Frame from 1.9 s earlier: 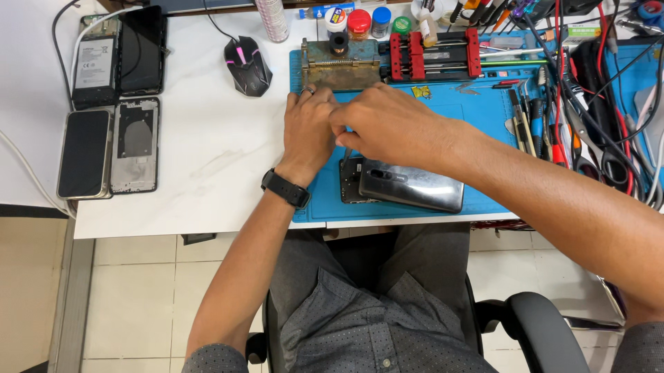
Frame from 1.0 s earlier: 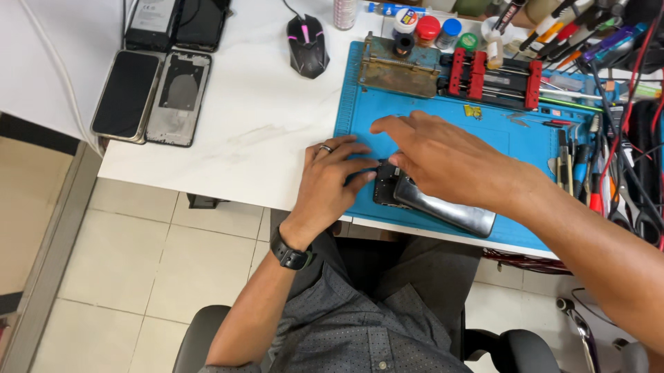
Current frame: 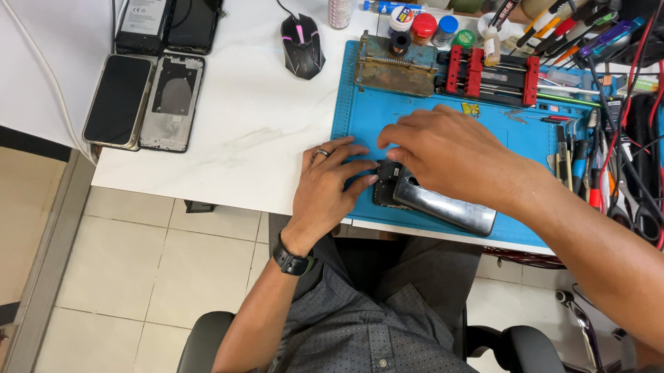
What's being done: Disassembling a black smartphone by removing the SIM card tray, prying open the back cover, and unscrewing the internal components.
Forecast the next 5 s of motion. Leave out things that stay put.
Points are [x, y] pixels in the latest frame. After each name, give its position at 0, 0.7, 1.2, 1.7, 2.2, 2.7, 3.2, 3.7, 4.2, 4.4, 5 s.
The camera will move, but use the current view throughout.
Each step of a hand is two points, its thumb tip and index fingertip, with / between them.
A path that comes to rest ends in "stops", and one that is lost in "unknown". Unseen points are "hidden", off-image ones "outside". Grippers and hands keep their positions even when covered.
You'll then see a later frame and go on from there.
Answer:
silver precision screwdriver with red cap: [395, 157] [392, 158] [413, 160] [435, 153] [438, 159] [427, 150] [416, 156] [405, 163] [404, 160] [411, 158] [405, 171]
left hand: [373, 178]/[375, 168] [377, 171]/[375, 168] [370, 165]/[376, 163] [380, 134]/[383, 137] [398, 115]/[401, 111] [376, 157]/[380, 139] [379, 173]/[376, 154] [378, 173]/[375, 156] [376, 174]/[380, 162] [377, 175]/[381, 163] [377, 174]/[375, 173]
right hand: [391, 153]/[393, 153] [395, 153]/[395, 161] [413, 157]/[419, 168] [424, 153]/[420, 157] [428, 156]/[424, 153] [414, 150]/[408, 144] [400, 169]/[387, 144] [408, 158]/[403, 157] [404, 161]/[409, 160] [415, 159]/[412, 161] [408, 165]/[411, 173]

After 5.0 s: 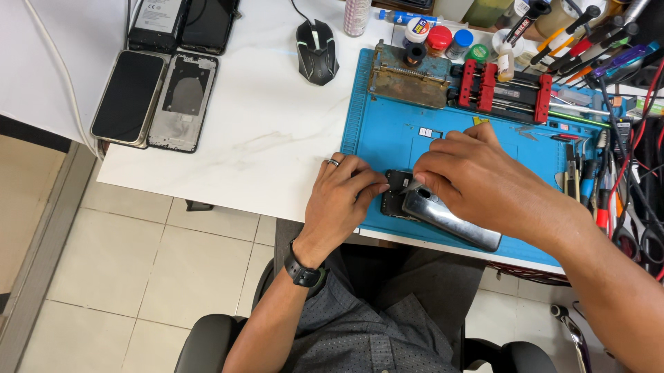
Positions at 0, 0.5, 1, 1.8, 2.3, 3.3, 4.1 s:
silver precision screwdriver with red cap: [415, 183] [421, 186] [428, 186] [411, 189] [459, 191] [532, 192] [521, 155]
left hand: [385, 184]/[384, 183] [378, 165]/[377, 164] [394, 122]/[398, 135] [383, 189]/[388, 176] [383, 190]/[389, 179] [273, 142]/[289, 144] [341, 117]/[357, 124]
right hand: [418, 178]/[420, 186] [426, 182]/[424, 184] [417, 189]/[422, 180] [415, 192]/[418, 192] [398, 195]/[405, 189] [540, 192]/[540, 185] [289, 252]/[310, 212]

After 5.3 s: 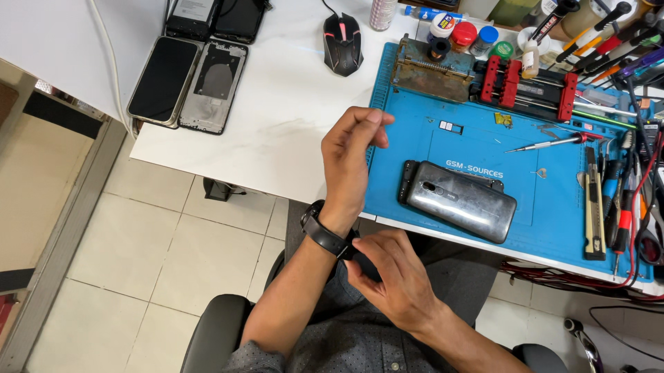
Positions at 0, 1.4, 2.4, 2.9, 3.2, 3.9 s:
left hand: [375, 116]/[389, 126] [372, 91]/[383, 99] [400, 98]/[403, 110] [381, 84]/[396, 97] [326, 104]/[349, 116] [322, 254]/[355, 195]
right hand: [348, 259]/[357, 243] [344, 257]/[369, 219] [357, 238]/[346, 219] [362, 235]/[353, 227] [362, 241]/[367, 224] [388, 272]/[372, 246]

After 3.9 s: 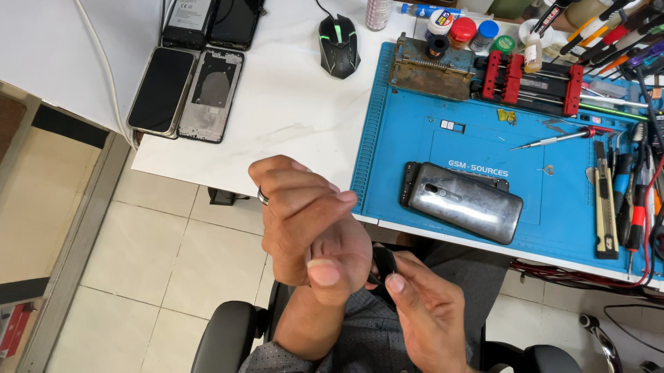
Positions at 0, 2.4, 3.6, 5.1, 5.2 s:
left hand: [317, 270]/[352, 206] [394, 254]/[427, 193] [406, 237]/[421, 178] [402, 211]/[425, 170] [383, 198]/[419, 163]
right hand: [392, 278]/[375, 252] [338, 251]/[353, 222] [416, 189]/[382, 198] [382, 207]/[378, 202] [391, 201]/[373, 204]

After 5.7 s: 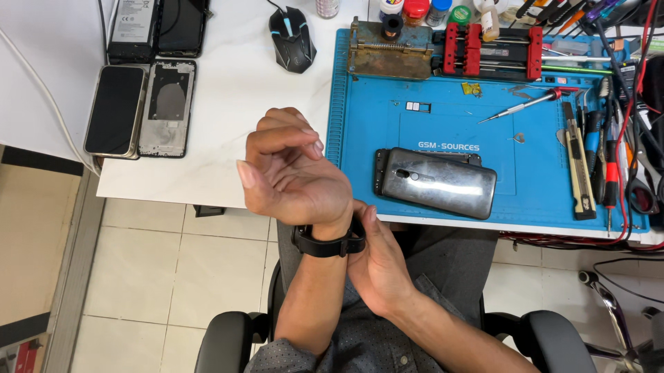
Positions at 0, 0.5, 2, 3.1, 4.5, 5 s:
left hand: [244, 167]/[312, 142] [265, 165]/[329, 145] [346, 221]/[393, 173] [334, 110]/[389, 131] [473, 89]/[466, 110] [469, 39]/[456, 62]
right hand: [373, 209]/[335, 204] [366, 205]/[352, 209] [361, 239]/[352, 219] [380, 231]/[375, 217] [409, 216]/[372, 146] [356, 187]/[384, 151]

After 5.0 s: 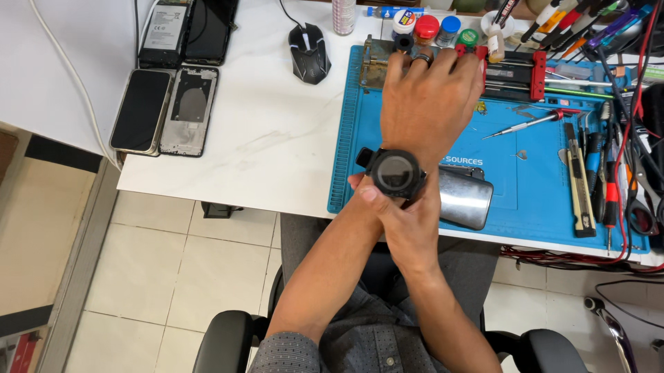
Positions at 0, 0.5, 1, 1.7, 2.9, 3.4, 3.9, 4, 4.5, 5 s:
silver precision screwdriver with red cap: [524, 125] [524, 125] [524, 125] [524, 125] [524, 125] [526, 123] [536, 124] [551, 125] [458, 193] [448, 192]
glossy dark gray phone back cover: [449, 197] [449, 197] [449, 197] [449, 197] [435, 187] [444, 181] [436, 177] [434, 176] [426, 174] [424, 169]
left hand: [475, 61]/[463, 80] [460, 73]/[456, 100] [382, 68]/[400, 88] [431, 89]/[428, 99] [395, 212]/[392, 150] [409, 214]/[406, 139] [411, 202]/[409, 149] [408, 197]/[410, 154] [401, 206]/[397, 165] [396, 192]/[395, 173]
right hand: [365, 190]/[392, 159] [372, 235]/[400, 168] [380, 219]/[387, 199] [373, 227]/[390, 192] [503, 204]/[503, 191] [540, 150]/[524, 124] [542, 131]/[545, 124] [548, 135]/[549, 126] [450, 208]/[445, 198] [438, 205]/[440, 195]

